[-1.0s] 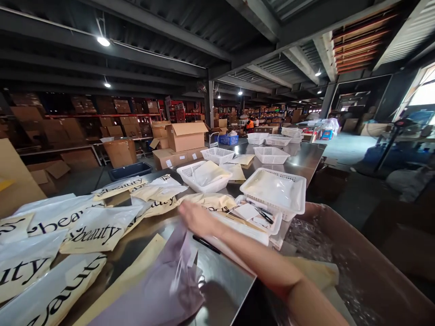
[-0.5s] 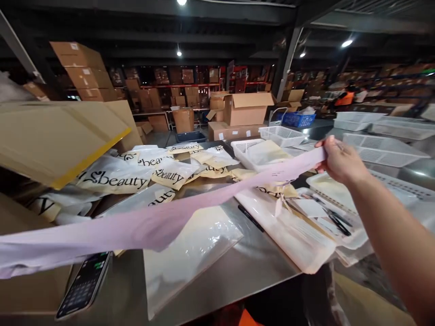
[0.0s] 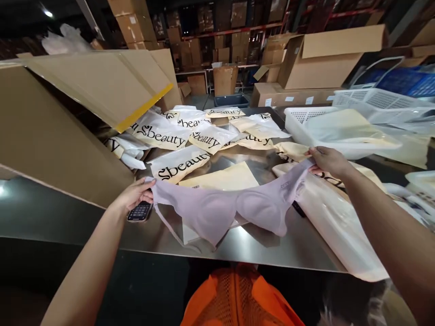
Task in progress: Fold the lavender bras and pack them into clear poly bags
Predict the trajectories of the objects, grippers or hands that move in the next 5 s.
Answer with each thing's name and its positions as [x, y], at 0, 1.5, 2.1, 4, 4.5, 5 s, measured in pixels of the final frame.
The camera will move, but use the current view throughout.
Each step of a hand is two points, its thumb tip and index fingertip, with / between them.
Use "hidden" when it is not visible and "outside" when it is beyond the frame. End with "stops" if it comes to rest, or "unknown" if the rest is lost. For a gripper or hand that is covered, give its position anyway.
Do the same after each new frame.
lavender bra: [235, 210] [233, 214] [238, 207] [264, 187] [289, 187] [266, 239]
clear poly bag with cream strip and barcode label: [221, 181] [221, 181] [221, 181] [214, 212] [219, 210] [229, 190]
right hand: [309, 147]/[304, 156] [233, 219]/[222, 206] [240, 210]/[231, 203] [282, 177]/[272, 177] [304, 187]/[290, 178] [279, 225]/[270, 226]

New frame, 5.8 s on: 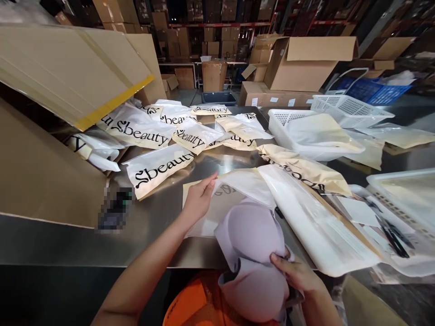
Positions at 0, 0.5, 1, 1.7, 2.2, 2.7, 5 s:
lavender bra: [253, 258] [263, 265] [248, 236] [231, 204] [231, 197] hidden hidden
clear poly bag with cream strip and barcode label: [228, 197] [231, 202] [232, 198] [222, 192] [224, 190] [221, 194] [240, 202]
left hand: [213, 180]/[217, 174] [249, 222]/[256, 202] [219, 231]/[226, 210] [210, 199]/[211, 187] [212, 195]/[214, 183] [199, 236]/[200, 249] unknown
right hand: [271, 252]/[259, 245] [270, 227]/[264, 226] unknown

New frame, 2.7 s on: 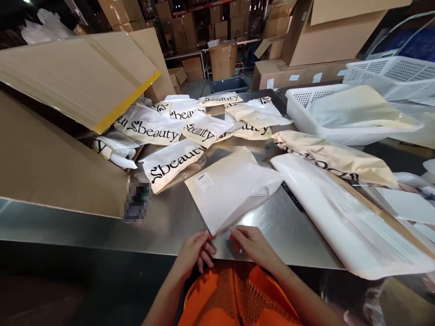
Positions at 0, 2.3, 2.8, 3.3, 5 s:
clear poly bag with cream strip and barcode label: [232, 188] [251, 197] outside outside outside
clear poly bag with beauty lettering: [173, 163] [173, 163] [173, 163] [173, 163] [216, 193]
right hand: [232, 225]/[234, 242] [279, 207]/[269, 199] outside [431, 80]/[414, 77] [260, 221]/[254, 226]

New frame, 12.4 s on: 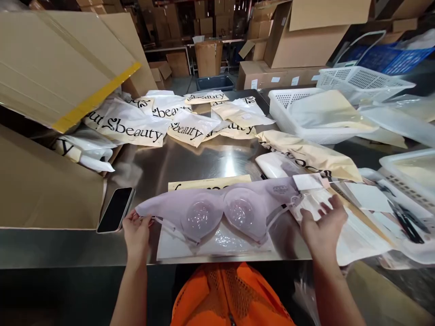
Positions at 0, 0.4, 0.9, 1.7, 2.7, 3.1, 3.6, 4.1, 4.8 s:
left hand: [151, 214]/[139, 212] [192, 215]/[183, 211] [195, 209]/[188, 207] [211, 204]/[205, 202] [199, 215]/[193, 210] [176, 201]/[164, 198] [148, 202]/[145, 204] [134, 199]/[133, 197] [214, 194]/[210, 175]
right hand: [302, 207]/[328, 196] [235, 213]/[246, 206] [244, 218]/[246, 210] [265, 213]/[272, 201] [249, 212]/[256, 204] [290, 190]/[291, 185] [303, 165]/[300, 178] [324, 156]/[313, 167] [269, 201]/[269, 195]

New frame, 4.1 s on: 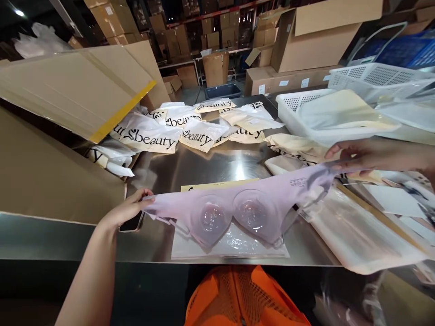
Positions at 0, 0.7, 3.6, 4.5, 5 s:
lavender bra with hang tags: [232, 210] [232, 214] [269, 249] hidden hidden
clear poly bag with beauty lettering: [228, 231] [228, 231] [217, 201] [235, 221] [237, 198]
left hand: [152, 200]/[151, 198] [224, 194]/[220, 177] [237, 212]/[229, 226] [265, 256]/[269, 264] [215, 229]/[219, 235]
right hand: [332, 157]/[323, 169] [278, 201]/[278, 197] [279, 236]/[268, 236] unknown

